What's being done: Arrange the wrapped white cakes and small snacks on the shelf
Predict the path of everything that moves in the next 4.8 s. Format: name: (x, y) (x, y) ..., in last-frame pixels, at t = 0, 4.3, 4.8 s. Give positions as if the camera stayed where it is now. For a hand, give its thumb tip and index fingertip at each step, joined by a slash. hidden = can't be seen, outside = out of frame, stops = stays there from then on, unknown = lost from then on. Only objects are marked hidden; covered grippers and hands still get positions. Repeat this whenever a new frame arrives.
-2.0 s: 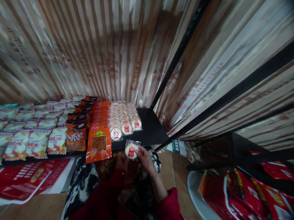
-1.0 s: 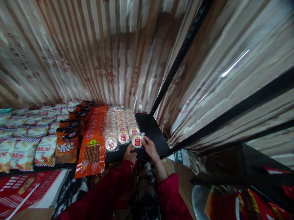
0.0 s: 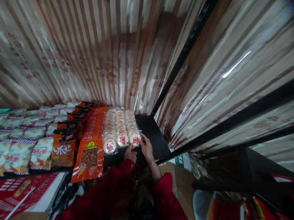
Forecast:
right hand: (140, 140)/(141, 135) (104, 203)/(99, 196) (109, 191)/(105, 186)

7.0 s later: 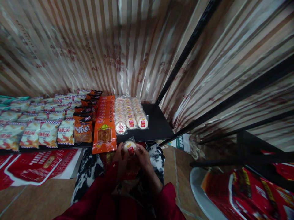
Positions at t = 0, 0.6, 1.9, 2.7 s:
wrapped round white cake with red label: (130, 148) (133, 136) (133, 128) (133, 127)
left hand: (126, 153)/(122, 143) (130, 140)/(126, 130) (132, 142)/(134, 134) (134, 144)/(136, 139)
right hand: (135, 148)/(133, 145) (137, 135)/(137, 135) (138, 131)/(138, 129) (138, 133)/(135, 131)

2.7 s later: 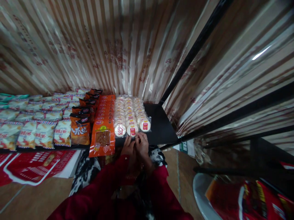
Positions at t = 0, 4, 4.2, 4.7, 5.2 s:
wrapped round white cake with red label: hidden (124, 158) (124, 157) (125, 151) (128, 145)
left hand: (134, 148)/(136, 142) (120, 161)/(120, 159) (120, 160)/(120, 158) (118, 159)/(118, 152) (120, 159)/(124, 150)
right hand: (138, 137)/(135, 134) (125, 161)/(126, 155) (125, 162)/(125, 155) (126, 156)/(126, 152) (130, 149)/(130, 145)

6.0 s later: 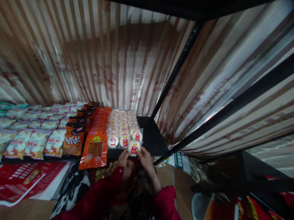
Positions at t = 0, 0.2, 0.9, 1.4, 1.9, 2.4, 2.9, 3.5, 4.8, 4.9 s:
wrapped round white cake with red label: (134, 148) (127, 147) (115, 145) (114, 143) (114, 143) (114, 144) (114, 144) (115, 143) stops
left hand: (127, 162)/(131, 154) (121, 162)/(125, 153) (117, 162)/(118, 153) (115, 162)/(117, 153) (114, 159)/(116, 150) (114, 158)/(116, 149) (114, 156)/(116, 146) (114, 156)/(116, 143) (116, 145)/(112, 136) (118, 143)/(113, 135)
right hand: (137, 149)/(136, 149) (130, 148)/(129, 148) (119, 147)/(117, 144) (124, 146)/(123, 141) (127, 145)/(127, 140) (127, 145)/(128, 139) (126, 145)/(128, 139) (137, 140)/(142, 135) (134, 136)/(139, 130) (134, 135)/(138, 129)

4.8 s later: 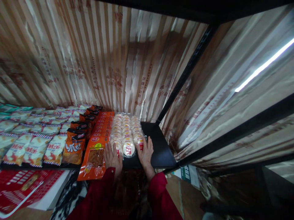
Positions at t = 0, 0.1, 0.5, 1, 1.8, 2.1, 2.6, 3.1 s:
left hand: (118, 153)/(114, 143) (120, 151)/(115, 142) (122, 152)/(117, 142) (122, 152)/(119, 142) (142, 157)/(144, 147) (143, 157)/(143, 149) (143, 156)/(143, 150) (144, 156)/(144, 147)
right hand: (138, 144)/(143, 138) (137, 144)/(142, 137) (136, 144)/(140, 137) (139, 143)/(143, 137) (152, 146)/(150, 140) (141, 133)/(139, 129) (135, 134)/(135, 129) (133, 127)/(133, 123)

